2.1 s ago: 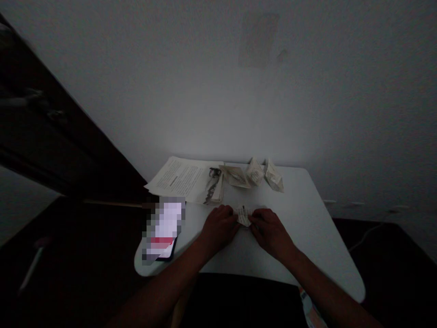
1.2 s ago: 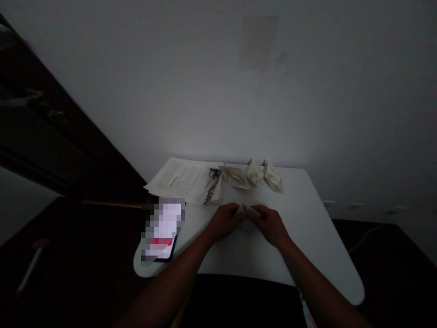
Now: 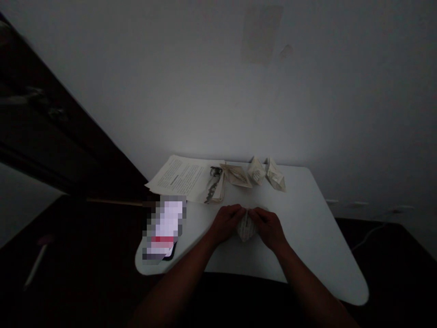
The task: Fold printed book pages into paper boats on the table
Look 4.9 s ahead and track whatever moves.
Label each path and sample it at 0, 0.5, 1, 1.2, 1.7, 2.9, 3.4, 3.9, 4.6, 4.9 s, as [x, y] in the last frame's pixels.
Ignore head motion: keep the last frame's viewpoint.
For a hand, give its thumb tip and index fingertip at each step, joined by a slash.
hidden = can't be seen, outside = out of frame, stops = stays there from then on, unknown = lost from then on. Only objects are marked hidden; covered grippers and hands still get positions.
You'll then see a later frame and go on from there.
printed paper boat: [246, 226] [246, 224] [246, 216] [247, 213] [247, 207] [250, 208] [249, 209] [252, 210] [252, 211] [247, 212]
left hand: [245, 210]/[239, 221] [243, 208]/[236, 218] [236, 202]/[240, 206] [233, 201]/[236, 204] [225, 199]/[226, 199] [228, 201]/[227, 204] [227, 205]/[228, 204] [236, 211]/[238, 212] [241, 213]/[245, 207] [242, 214]/[244, 214]
right hand: [250, 212]/[250, 222] [254, 210]/[250, 218] [259, 206]/[253, 207] [263, 205]/[257, 205] [269, 203]/[266, 201] [271, 204]/[271, 208] [269, 206]/[270, 203] [268, 211]/[263, 203] [263, 216]/[262, 212] [250, 215]/[251, 213]

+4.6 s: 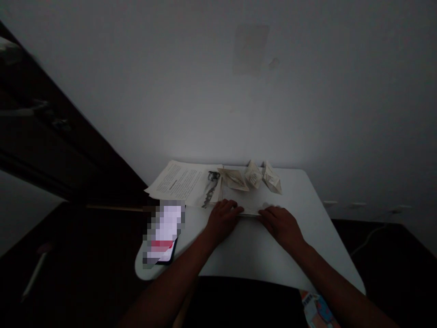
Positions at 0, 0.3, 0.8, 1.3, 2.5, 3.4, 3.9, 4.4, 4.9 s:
right hand: [260, 219]/[259, 215] [248, 218]/[249, 216] [247, 217]/[245, 217] [248, 219]/[245, 215] [250, 215]/[249, 215] [253, 213]/[251, 213] [255, 213]/[253, 213] stops

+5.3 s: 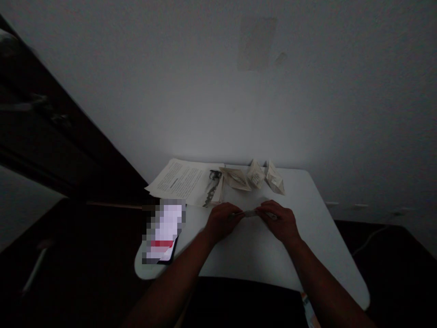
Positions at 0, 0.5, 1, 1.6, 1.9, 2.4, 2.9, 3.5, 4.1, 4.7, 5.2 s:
left hand: [243, 215]/[241, 214] [245, 220]/[245, 216] [244, 215]/[242, 221] [244, 217]/[242, 222] [244, 216]/[239, 223] [242, 213]/[240, 220] [239, 208]/[236, 220] [240, 211]/[236, 222] [243, 216]/[241, 219] [242, 213]/[241, 212] [240, 211]/[242, 200]
right hand: [259, 213]/[257, 211] [257, 212]/[261, 205] [247, 219]/[248, 222] [247, 222]/[244, 221] [247, 223]/[245, 223] [248, 219]/[250, 225] [250, 215]/[251, 222] [251, 213]/[252, 221] [251, 214]/[251, 222] [254, 212]/[253, 206] [256, 214]/[246, 205]

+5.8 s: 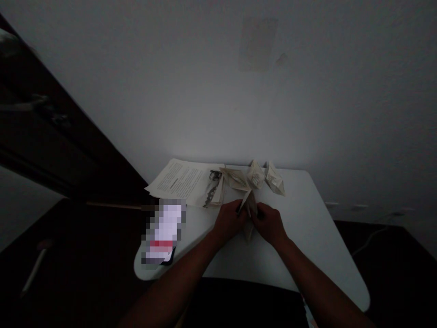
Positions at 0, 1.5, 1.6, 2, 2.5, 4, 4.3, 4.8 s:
printed paper boat: [249, 213] hidden [249, 208] [250, 213] [250, 211] [258, 205] stops
right hand: [251, 211]/[252, 213] [259, 212]/[260, 201] [256, 216]/[255, 204] [255, 216]/[250, 209] [254, 213]/[249, 210] [265, 210]/[260, 205] [269, 209]/[265, 203] [263, 214]/[257, 208]

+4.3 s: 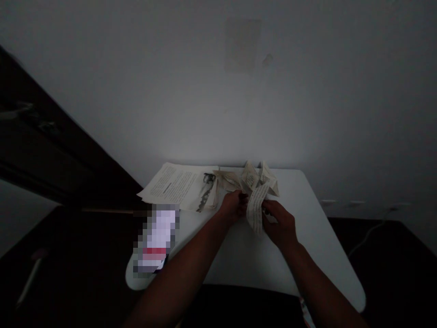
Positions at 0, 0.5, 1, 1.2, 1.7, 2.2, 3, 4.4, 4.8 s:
printed paper boat: [256, 208] [254, 209] [253, 212] [253, 216] [246, 175] [233, 172] stops
yellowed paper boat: [229, 181] [230, 177] [227, 177] [226, 177] [225, 177] [222, 175] [223, 174] stops
pale paper boat: [269, 179] [269, 179] [269, 179] [269, 179] [269, 179] [269, 179] [264, 172] stops
left hand: [242, 190]/[247, 197] [231, 193]/[228, 198] [229, 187]/[227, 197] [228, 187]/[226, 199] [229, 190]/[224, 185] [234, 194]/[230, 184] [231, 192]/[229, 183] [230, 191]/[228, 181] [229, 192]/[225, 182]
right hand: [262, 212]/[258, 205] [256, 217]/[250, 211] [252, 246]/[256, 235] [257, 240]/[259, 241] [253, 196]/[256, 199] [242, 184]/[249, 183] [262, 184]/[263, 179] [269, 187]/[267, 184] [269, 188]/[266, 184]

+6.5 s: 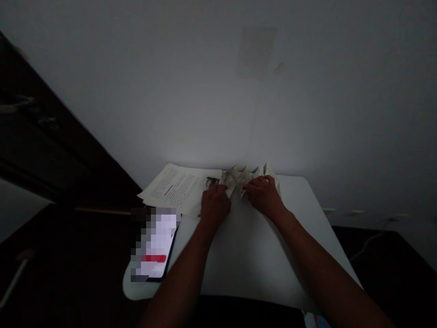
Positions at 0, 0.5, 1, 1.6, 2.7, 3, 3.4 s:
pale paper boat: [257, 173] [257, 173] [257, 173] [267, 178] [258, 179] stops
pale paper boat: [270, 175] [271, 179] [274, 180] [282, 179] [275, 179] stops
left hand: [226, 199]/[227, 189] [229, 195]/[227, 188] [249, 205]/[249, 198] [272, 201]/[273, 202] [248, 205]/[251, 202] [234, 211]/[236, 209] [212, 210]/[214, 207]
right hand: [249, 193]/[244, 192] [263, 195]/[269, 186] [273, 193]/[275, 192] [285, 193]/[280, 192] [267, 195]/[268, 193] [273, 198]/[274, 192] [283, 198]/[278, 193]

